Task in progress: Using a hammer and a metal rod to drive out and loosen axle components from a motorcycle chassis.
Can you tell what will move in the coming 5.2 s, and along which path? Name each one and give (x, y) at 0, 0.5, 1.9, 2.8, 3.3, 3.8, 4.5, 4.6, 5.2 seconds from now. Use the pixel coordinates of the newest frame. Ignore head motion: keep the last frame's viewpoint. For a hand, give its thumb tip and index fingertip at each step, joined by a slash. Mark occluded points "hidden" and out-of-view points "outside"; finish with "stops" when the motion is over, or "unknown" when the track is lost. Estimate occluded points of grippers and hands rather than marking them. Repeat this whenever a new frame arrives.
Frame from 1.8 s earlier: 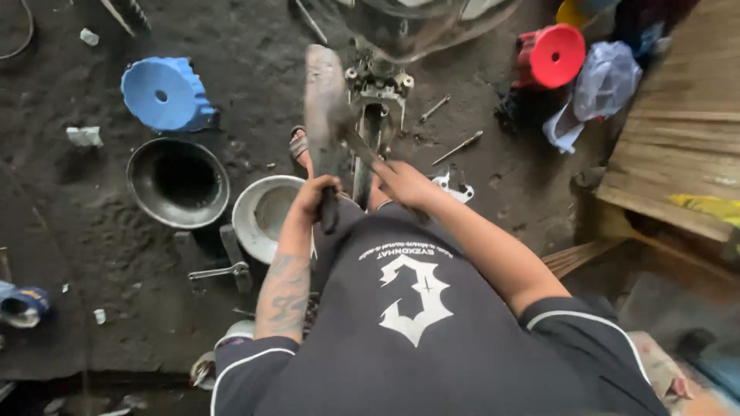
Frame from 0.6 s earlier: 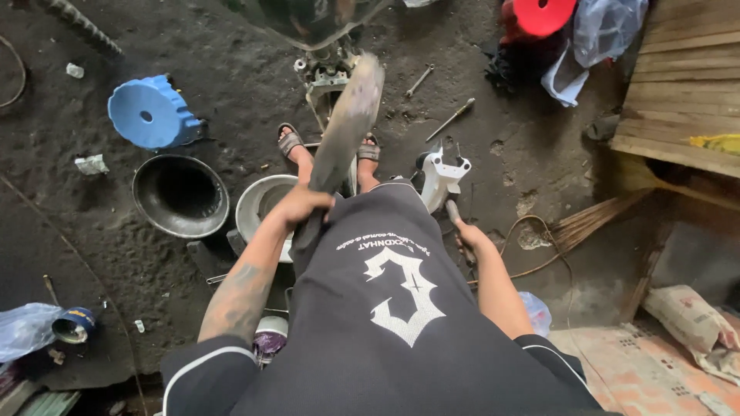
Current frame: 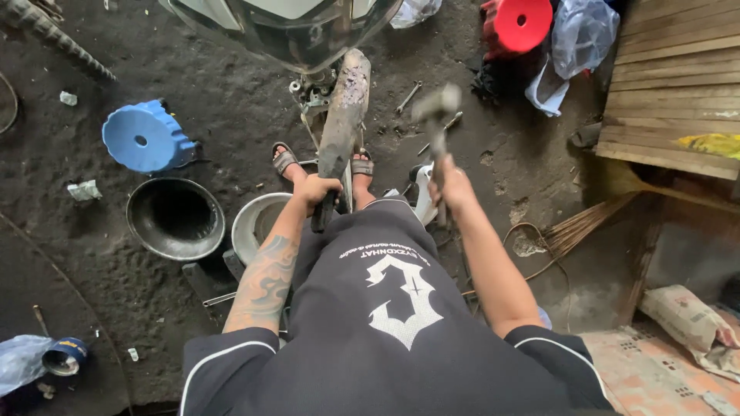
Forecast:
short sledge hammer: (438, 139) (397, 113) (452, 206) (270, 103) (361, 184) (458, 207) (443, 229) (439, 220) (251, 129)
long thick worn grey bar: (341, 131) (353, 130) (283, 141) (310, 145) (249, 179) (270, 181) (273, 175) (270, 159) (279, 145)
left hand: (341, 190)/(338, 188) (351, 191)/(349, 194) (297, 190)/(295, 191) (326, 199)/(331, 202) (278, 225)/(277, 229) (287, 234)/(285, 234) (287, 230)/(285, 229) (288, 213)/(286, 213) (298, 195)/(291, 189)
right hand: (450, 159)/(433, 179) (412, 141)/(410, 139) (451, 211)/(447, 226) (278, 127)/(302, 121) (368, 196)/(382, 199) (450, 210)/(458, 221) (442, 231)/(439, 247) (439, 223)/(437, 240) (275, 153)/(305, 162)

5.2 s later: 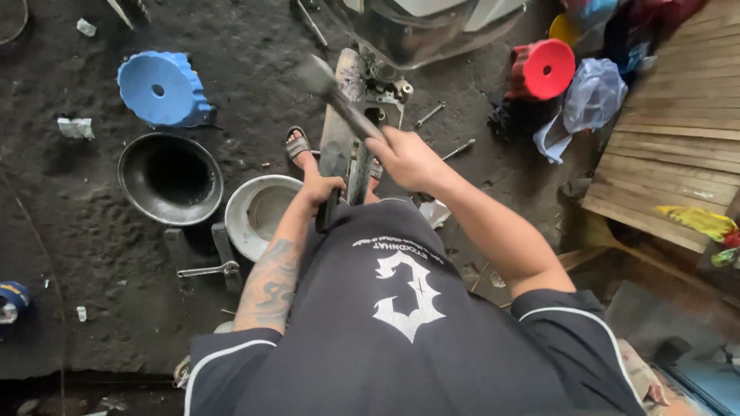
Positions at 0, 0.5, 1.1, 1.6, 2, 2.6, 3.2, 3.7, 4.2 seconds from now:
short sledge hammer: (350, 113) (339, 90) (430, 207) (435, 206) (417, 202) (345, 79) (85, 26) (293, 87) (431, 207)
long thick worn grey bar: (339, 133) (341, 144) (291, 162) (325, 124) (339, 119) (334, 125) (337, 110) (336, 119) (224, 168)
left hand: (346, 185)/(338, 178) (345, 176)/(308, 146) (303, 211)/(302, 210) (336, 160)/(333, 162) (343, 169)/(341, 162) (347, 172)/(343, 178) (347, 172)/(344, 179) (344, 167)/(340, 168) (241, 206)/(241, 212)
right hand: (371, 141)/(388, 156) (351, 119)/(366, 128) (419, 225)/(428, 230) (426, 228)/(435, 233) (406, 224)/(416, 229) (356, 100)/(372, 111) (144, 68)/(180, 53) (295, 107)/(320, 121) (428, 210)/(436, 226)

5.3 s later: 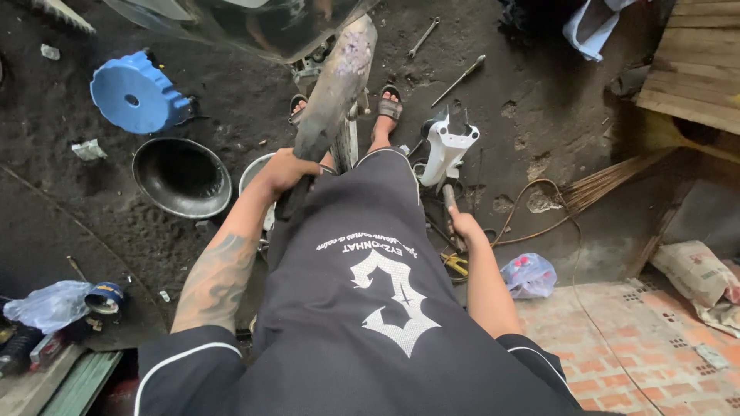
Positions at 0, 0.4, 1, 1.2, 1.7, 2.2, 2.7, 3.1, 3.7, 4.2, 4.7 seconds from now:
short sledge hammer: (452, 208) (436, 112) (470, 60) (610, 102) (462, 113) (430, 231) (425, 203) (347, 155) (162, 112) (277, 58) (395, 179)
long thick worn grey bar: (327, 106) (332, 106) (334, 106) (331, 109) (332, 104) (310, 182) (262, 150) (281, 113) (280, 116) (293, 128) (212, 179)
left hand: (322, 173)/(318, 170) (327, 171)/(324, 170) (326, 170)/(325, 167) (324, 171)/(322, 170) (320, 170)/(322, 167) (302, 232)/(289, 216) (270, 215)/(267, 215) (302, 172)/(300, 173) (308, 171)/(308, 175) (311, 169)/(311, 170) (240, 218)/(244, 223)
right hand: (447, 207)/(445, 228) (437, 133)/(424, 154) (470, 88)/(444, 106) (542, 154)/(494, 133) (454, 129)/(442, 143) (429, 229)/(421, 236) (419, 206)/(421, 222) (345, 173)/(358, 185) (170, 136)/(215, 124) (279, 73)/(310, 83) (390, 186)/(408, 194)

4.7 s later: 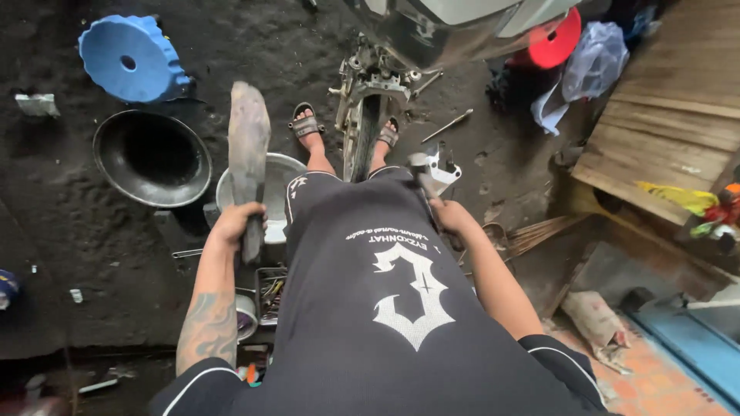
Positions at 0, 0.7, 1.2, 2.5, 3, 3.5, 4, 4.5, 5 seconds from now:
short sledge hammer: (431, 194) (438, 239) (427, 243) (466, 144) (495, 116) (461, 110) (461, 233) (435, 239) (452, 204)
long thick worn grey bar: (247, 162) (302, 156) (323, 131) (395, 131) (386, 130) (377, 131) (319, 207) (319, 148) (332, 132)
left hand: (270, 207)/(268, 212) (307, 217)/(300, 217) (331, 186)/(324, 186) (389, 180)/(387, 183) (381, 179)/(370, 152) (368, 171)/(358, 163) (305, 257)/(300, 257) (318, 217)/(313, 217) (334, 188)/(331, 188)
right hand: (429, 199)/(437, 210) (434, 247)/(433, 263) (425, 246)/(421, 263) (467, 163)/(454, 178) (501, 114)/(480, 133) (460, 122)/(446, 142) (461, 234)/(452, 249) (437, 244)/(431, 256) (452, 213)/(446, 229)

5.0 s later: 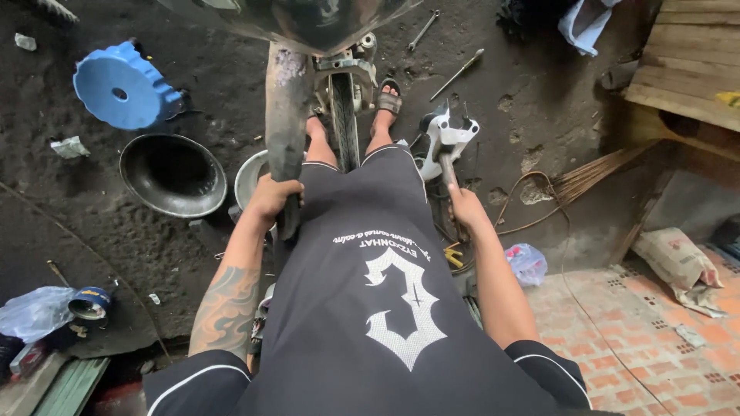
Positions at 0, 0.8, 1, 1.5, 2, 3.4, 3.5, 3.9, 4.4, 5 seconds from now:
short sledge hammer: (449, 173) (327, 114) (311, 78) (226, 93) (301, 128) (442, 212) (438, 210) (459, 194) (456, 97) (475, 33)
long thick worn grey bar: (287, 129) (287, 123) (290, 130) (308, 120) (286, 107) (280, 183) (285, 185) (345, 117) (350, 115) (352, 112)
left hand: (303, 188)/(300, 188) (311, 187)/(308, 158) (306, 188)/(311, 174) (328, 166)/(326, 174) (313, 169)/(313, 172) (287, 248)/(286, 248) (289, 253)/(287, 254) (331, 189)/(327, 182) (347, 170)/(351, 173) (351, 169)/(351, 172)
right hand: (448, 185)/(447, 202) (336, 137)/(363, 135) (318, 105)/(344, 112) (253, 137)/(291, 129) (312, 146)/(337, 159) (441, 214)/(442, 232) (437, 212)/(439, 231) (457, 199)/(457, 217) (457, 120)/(447, 133) (466, 60)/(451, 78)

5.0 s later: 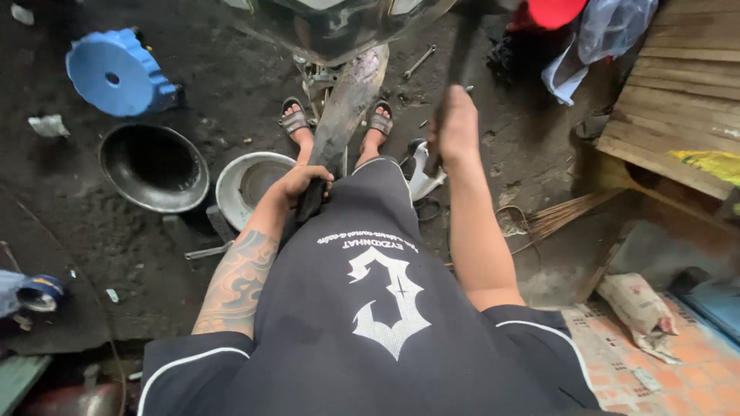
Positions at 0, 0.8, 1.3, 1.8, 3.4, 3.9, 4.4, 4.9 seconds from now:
short sledge hammer: (457, 67) (448, 219) (438, 222) (406, 166) (419, 133) (449, 100) (444, 74) (444, 74)
long thick worn grey bar: (339, 125) (281, 203) (275, 137) (296, 119) hidden hidden (248, 288) (382, 147)
left hand: (331, 179)/(331, 182) (261, 259)/(260, 259) (283, 191)/(282, 192) (308, 178)/(311, 179) (284, 348)/(271, 354) unknown
right hand: (446, 90)/(432, 105) (446, 217)/(439, 226) (437, 229)/(432, 240) (394, 186)/(404, 190) (425, 146)/(427, 153) (459, 110)/(461, 117) (402, 210)/(402, 213) (361, 161)/(367, 158)

